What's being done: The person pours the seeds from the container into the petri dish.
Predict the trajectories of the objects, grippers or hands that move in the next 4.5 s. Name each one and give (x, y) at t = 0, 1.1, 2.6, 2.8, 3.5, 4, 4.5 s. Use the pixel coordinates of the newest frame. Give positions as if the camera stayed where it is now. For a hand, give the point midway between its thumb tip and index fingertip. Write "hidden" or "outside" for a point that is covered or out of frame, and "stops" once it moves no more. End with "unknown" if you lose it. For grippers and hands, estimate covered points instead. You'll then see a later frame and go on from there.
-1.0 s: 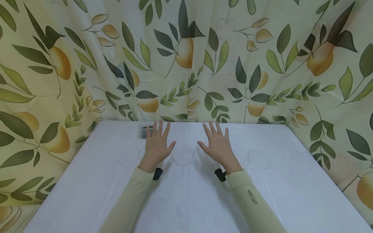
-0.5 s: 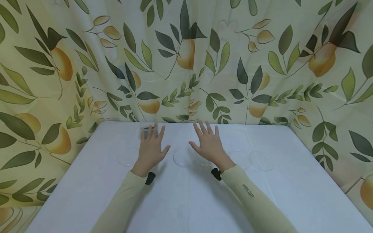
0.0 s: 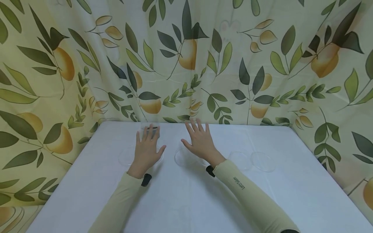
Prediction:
left hand: (169, 136) (151, 143) (153, 149) stops
right hand: (190, 131) (175, 127) (167, 124) stops

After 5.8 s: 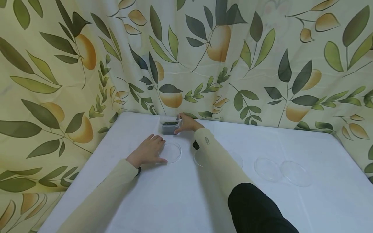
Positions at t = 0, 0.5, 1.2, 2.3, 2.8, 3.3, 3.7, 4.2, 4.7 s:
clear plastic seed container: (170, 126) (170, 126) (169, 125) (167, 124) (166, 124) (165, 122) (167, 120) (174, 120) (181, 123)
right hand: (182, 125) (181, 124) (180, 124) (177, 122) (176, 123) (176, 121) (178, 119) (185, 117) (192, 122)

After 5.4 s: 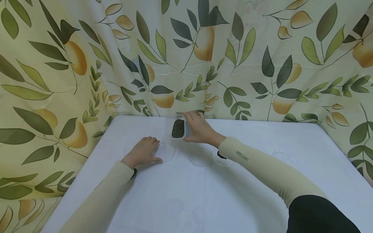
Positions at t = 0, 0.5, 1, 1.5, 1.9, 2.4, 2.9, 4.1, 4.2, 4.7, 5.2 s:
clear plastic seed container: (178, 128) (179, 132) (178, 135) (177, 137) (177, 137) (174, 138) (172, 138) (169, 136) stops
right hand: (189, 127) (192, 131) (192, 134) (190, 135) (189, 137) (187, 137) (185, 136) (182, 134) stops

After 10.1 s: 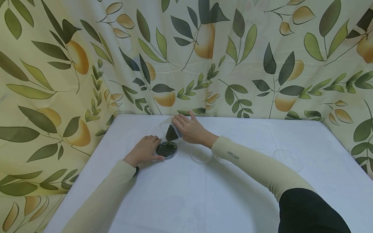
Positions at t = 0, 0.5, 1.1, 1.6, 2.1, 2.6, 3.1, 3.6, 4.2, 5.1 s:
clear plastic seed container: (171, 131) (172, 130) (172, 131) (171, 131) (171, 131) (171, 130) (170, 128) (169, 127) (170, 125) (176, 125)

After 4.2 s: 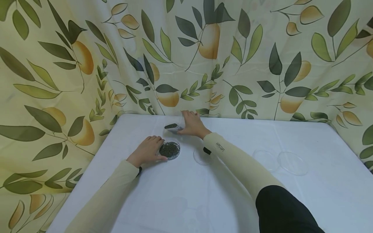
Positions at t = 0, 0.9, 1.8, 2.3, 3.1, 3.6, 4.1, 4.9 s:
right hand: (187, 122) (192, 122) (194, 122) (193, 121) (188, 126) (184, 138) (180, 145) (178, 147)

